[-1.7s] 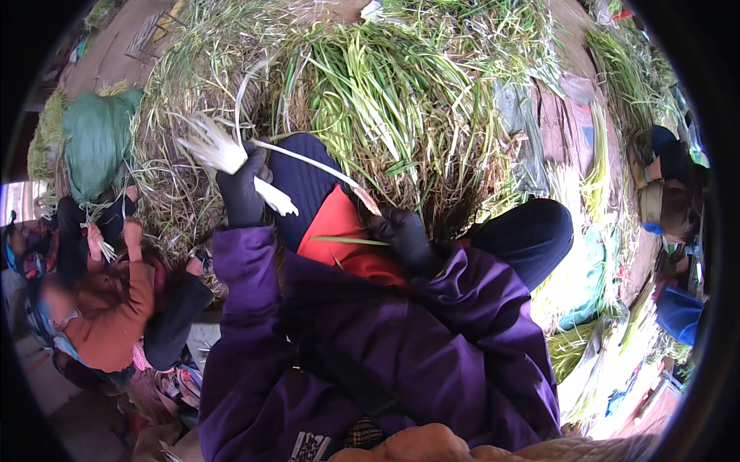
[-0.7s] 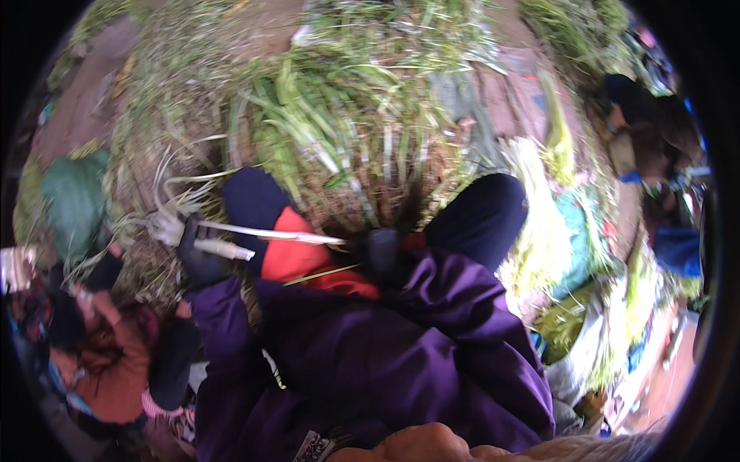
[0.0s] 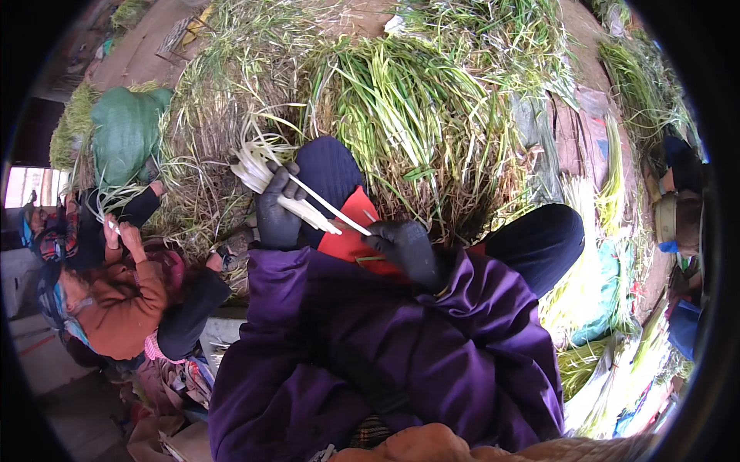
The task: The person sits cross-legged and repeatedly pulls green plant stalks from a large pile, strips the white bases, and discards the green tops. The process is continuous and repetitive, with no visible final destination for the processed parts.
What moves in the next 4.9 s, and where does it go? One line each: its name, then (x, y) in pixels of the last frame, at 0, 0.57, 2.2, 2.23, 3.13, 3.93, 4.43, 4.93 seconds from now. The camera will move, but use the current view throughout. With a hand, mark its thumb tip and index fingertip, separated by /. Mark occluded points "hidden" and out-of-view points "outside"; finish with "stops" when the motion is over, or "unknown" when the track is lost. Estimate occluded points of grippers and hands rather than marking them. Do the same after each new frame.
bundle of peeled white stalks: (264, 182) (327, 220) (325, 180) (329, 181) (322, 197) (341, 172) (344, 176) (356, 185)
long pale stalk: (312, 194) (339, 220) hidden hidden hidden hidden hidden hidden
long pale stalk: hidden hidden hidden hidden (363, 156) (350, 146) (351, 144) (363, 149)
left hand: (282, 174)/(273, 164) (347, 228)/(351, 214) (350, 184)/(351, 174) (352, 187)/(354, 176) (353, 205)/(352, 193) (369, 172)/(365, 172) (373, 181)/(368, 179) (382, 201)/(379, 199)
right hand: (372, 241)/(369, 232) (372, 266)/(374, 258) (438, 193)/(436, 181) (435, 195)/(433, 185) (415, 186)/(416, 185) (380, 183)/(386, 178) (404, 198)/(407, 201) (401, 192)/(397, 198)

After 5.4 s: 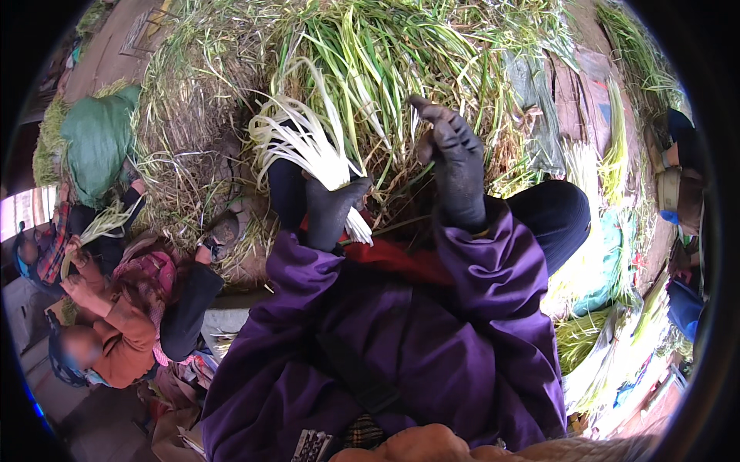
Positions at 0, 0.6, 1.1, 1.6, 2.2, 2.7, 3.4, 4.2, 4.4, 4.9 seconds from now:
bundle of peeled white stalks: (331, 171) (326, 170) (276, 172) (309, 188) (275, 174) (294, 184) (290, 183) (311, 194) (316, 199) (271, 197)
long pale stalk: (335, 125) (334, 127) (283, 141) (327, 148) (309, 174) (310, 170) (312, 174) (329, 184) (334, 189) (318, 194)
left hand: (368, 182)/(357, 173) (364, 177)/(351, 174) (313, 175)/(304, 165) (341, 189)/(334, 185) (308, 171)/(308, 167) (325, 182)/(318, 167) (318, 183)/(315, 174) (342, 194)/(324, 174) (345, 199)/(332, 183) (300, 196)/(296, 189)
right hand: (431, 124)/(415, 121) (381, 203)/(383, 187) (438, 181)/(436, 187) (368, 201)/(377, 195) (419, 212)/(417, 205) (352, 186)/(352, 192) (382, 196)/(386, 184) (372, 204)/(371, 204) (382, 212)/(381, 210) (416, 210)/(419, 208)

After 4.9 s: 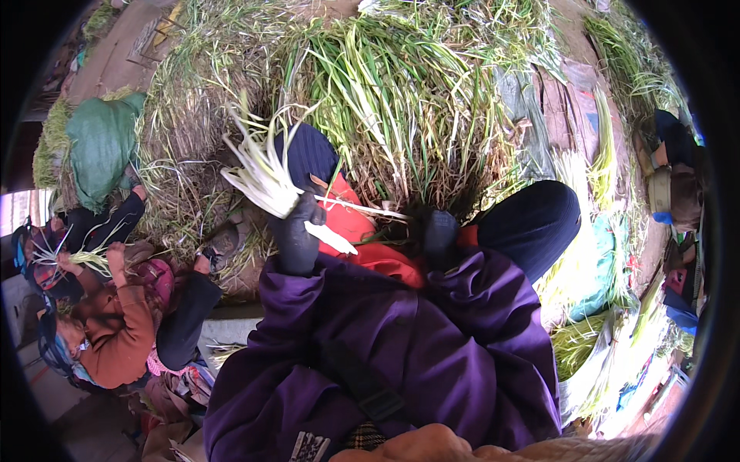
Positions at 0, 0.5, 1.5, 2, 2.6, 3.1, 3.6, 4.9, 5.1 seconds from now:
bundle of peeled white stalks: (279, 198) (261, 200) (278, 196) (248, 197) (263, 192) (299, 204) (287, 200) (308, 224) (314, 232)
long pale stalk: (321, 199) (306, 199) (312, 194) (304, 200) (314, 175) (322, 204) (317, 207) hidden hidden
left hand: (306, 198)/(302, 191) (289, 194)/(288, 190) (310, 190)/(308, 188) (272, 182)/(272, 184) (287, 187)/(288, 171) (319, 205)/(326, 201) (303, 198)/(313, 197) (349, 260)/(354, 253) (339, 250)/(350, 249)
right hand: (414, 216)/(417, 216) (433, 206)/(431, 202) (366, 236)/(366, 228) (425, 237)/(425, 229) (376, 221)/(379, 216) (372, 242)/(375, 236) (407, 225)/(408, 215) (303, 246)/(301, 248) (327, 213)/(321, 222)

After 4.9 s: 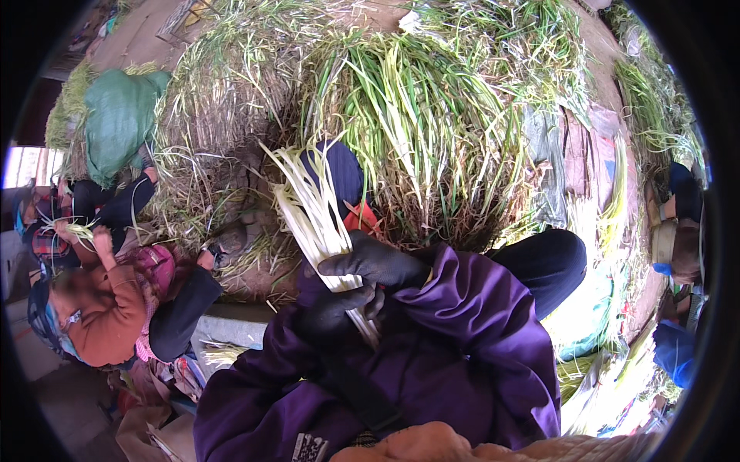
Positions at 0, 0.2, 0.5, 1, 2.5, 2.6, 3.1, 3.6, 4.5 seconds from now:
bundle of peeled white stalks: (331, 248) (335, 258) (288, 241) (301, 189) (332, 167) (321, 165) (347, 178) (261, 160) (268, 172)
long pale stalk: hidden hidden (393, 111) (402, 137) (357, 156) (350, 162) (366, 174) (326, 178) (335, 204)
left hand: (368, 291)/(373, 283) (359, 280)/(369, 279) (311, 241)/(321, 241) (330, 187)/(340, 187) (364, 175)/(359, 169) (355, 171)/(349, 166) (374, 184)/(370, 174) (284, 148)/(289, 149) (286, 166)/(293, 159)
right hand: (323, 270)/(318, 269) (352, 242)/(343, 247) (392, 162)/(403, 145) (393, 197)/(391, 185) (396, 217)/(395, 202) (406, 227)/(407, 216) (402, 232)/(406, 220) (419, 241)/(424, 233) (387, 259)/(389, 250)

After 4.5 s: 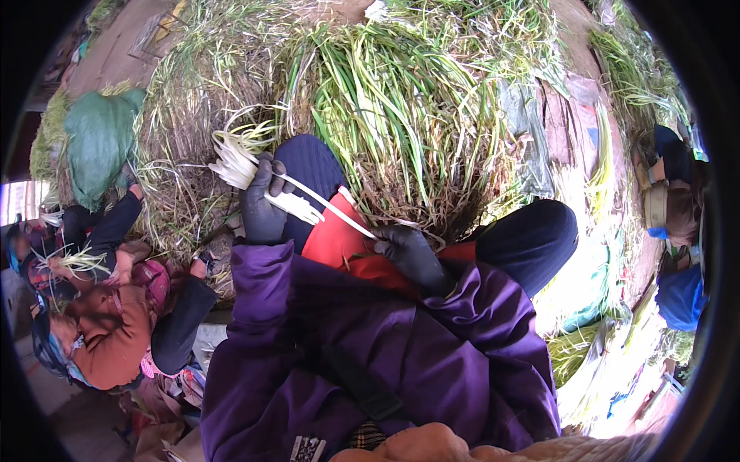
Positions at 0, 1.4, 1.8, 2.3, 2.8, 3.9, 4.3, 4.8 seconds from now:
bundle of peeled white stalks: (244, 172) (328, 187) (330, 188) (331, 188) (333, 185) (340, 194) (333, 191) (308, 191)
long pale stalk: hidden hidden hidden (370, 166) (361, 163) (366, 167) (354, 181) (329, 176)
left hand: (261, 163)/(267, 156) (355, 193)/(355, 186) (357, 193)/(356, 187) (364, 193)/(361, 184) (365, 192)/(362, 185) (373, 204)/(368, 198) (361, 198)/(356, 189) (336, 193)/(332, 186)
right hand: (372, 245)/(373, 236) (391, 230)/(387, 221) (413, 183)/(417, 182) (383, 218)/(393, 212) (381, 196)/(378, 199) (381, 200)/(387, 205) (407, 217)/(413, 220) (417, 218)/(420, 205)

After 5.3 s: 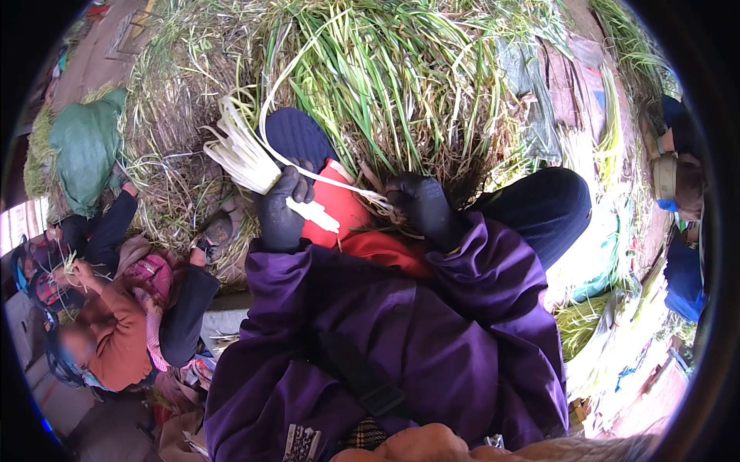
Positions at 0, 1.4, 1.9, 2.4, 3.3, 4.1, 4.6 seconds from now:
bundle of peeled white stalks: (261, 177) (198, 191) (224, 179) (232, 181) (285, 180) (291, 180) (292, 180)
long pale stalk: (287, 162) (264, 181) (280, 173) (286, 181) hidden hidden hidden
left hand: (295, 172)/(297, 164) (207, 175)/(211, 165) (239, 165)/(243, 158) (244, 166)/(248, 159) (309, 184)/(317, 175) (318, 181)/(319, 178) (318, 179)/(320, 176)
right hand: (388, 195)/(386, 189) (348, 210)/(343, 191) (364, 218)/(368, 201) (359, 222)/(363, 203) (346, 204)/(347, 200) (407, 140)/(405, 143) (430, 122)/(434, 110)

